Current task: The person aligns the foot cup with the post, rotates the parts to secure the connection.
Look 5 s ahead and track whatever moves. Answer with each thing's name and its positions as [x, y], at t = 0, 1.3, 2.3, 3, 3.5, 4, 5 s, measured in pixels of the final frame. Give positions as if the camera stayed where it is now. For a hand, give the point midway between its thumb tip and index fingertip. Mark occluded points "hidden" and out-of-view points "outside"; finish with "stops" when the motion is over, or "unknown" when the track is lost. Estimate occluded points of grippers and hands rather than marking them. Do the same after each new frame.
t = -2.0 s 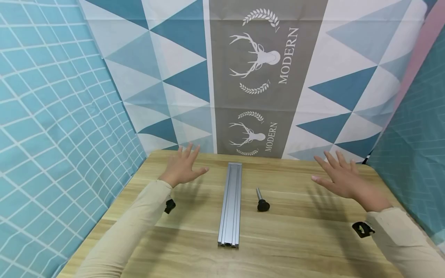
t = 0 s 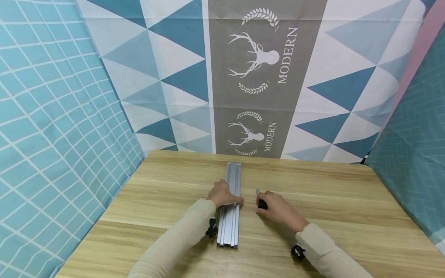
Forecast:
silver aluminum extrusion post: [231, 202] [229, 183] [234, 175] [238, 185] stops
black foot cup with threaded stem: [261, 202] [275, 199] [276, 201] [276, 202] [280, 196] [279, 192] [286, 179]
left hand: [230, 195] [226, 171] [232, 173] [236, 188] [234, 185] [234, 188] [235, 195]
right hand: [253, 209] [269, 203] [269, 206] [271, 208] [275, 198] [278, 194] [287, 175]

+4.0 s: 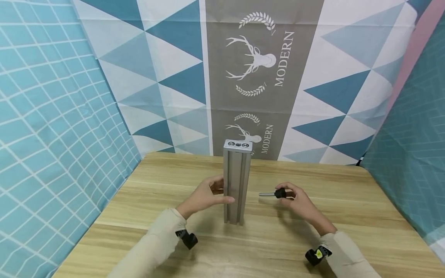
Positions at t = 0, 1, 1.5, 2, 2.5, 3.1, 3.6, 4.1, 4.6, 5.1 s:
black foot cup with threaded stem: [276, 194] [283, 181] [289, 127] [259, 124] [250, 125] [244, 125] stops
left hand: [231, 190] [232, 197] stops
right hand: [275, 196] [284, 177] [294, 122] [260, 117] [246, 120] [235, 119] [229, 121] [235, 114] [233, 113] [234, 108]

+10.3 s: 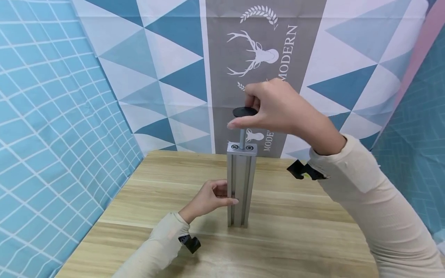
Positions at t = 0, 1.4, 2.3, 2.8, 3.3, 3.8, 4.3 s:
right hand: [239, 121] [235, 118] [236, 117] [236, 115] [239, 119] [230, 114] [236, 121]

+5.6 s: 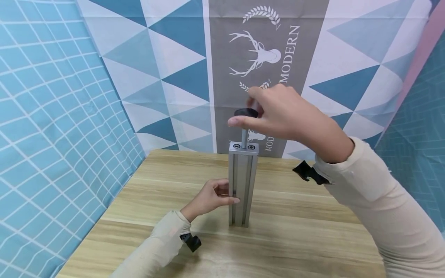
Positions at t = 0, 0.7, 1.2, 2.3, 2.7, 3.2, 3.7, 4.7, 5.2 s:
silver aluminum extrusion post: [241, 187] [241, 187] [241, 187] [241, 187] [242, 187] [241, 187] [242, 186] [259, 181] [255, 190]
black foot cup with threaded stem: [245, 124] [244, 123] [246, 124] [245, 124] [247, 124] [246, 124] [247, 125] [287, 118] [299, 130]
left hand: [235, 195] [235, 196] [235, 196] [236, 196] [235, 195] [236, 196] [236, 195] [257, 181] [254, 190]
right hand: [236, 117] [239, 120] [236, 114] [231, 118] [234, 122] [233, 122] [240, 118] [284, 110] [301, 122]

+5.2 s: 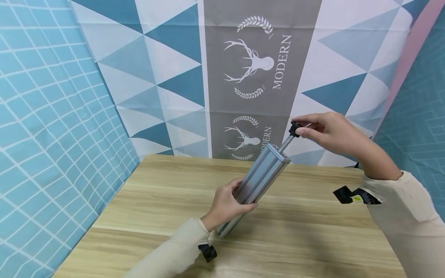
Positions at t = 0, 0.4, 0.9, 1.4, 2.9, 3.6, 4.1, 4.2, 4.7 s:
silver aluminum extrusion post: [250, 193] [233, 199] stops
black foot cup with threaded stem: [292, 134] [285, 151] [286, 156] [285, 159] [289, 170] [287, 166] stops
left hand: [249, 194] [232, 201] [241, 195] [241, 195] [239, 197] [239, 194] stops
right hand: [293, 126] [287, 143] [287, 149] [286, 154] [295, 170] [291, 166] [287, 162] stops

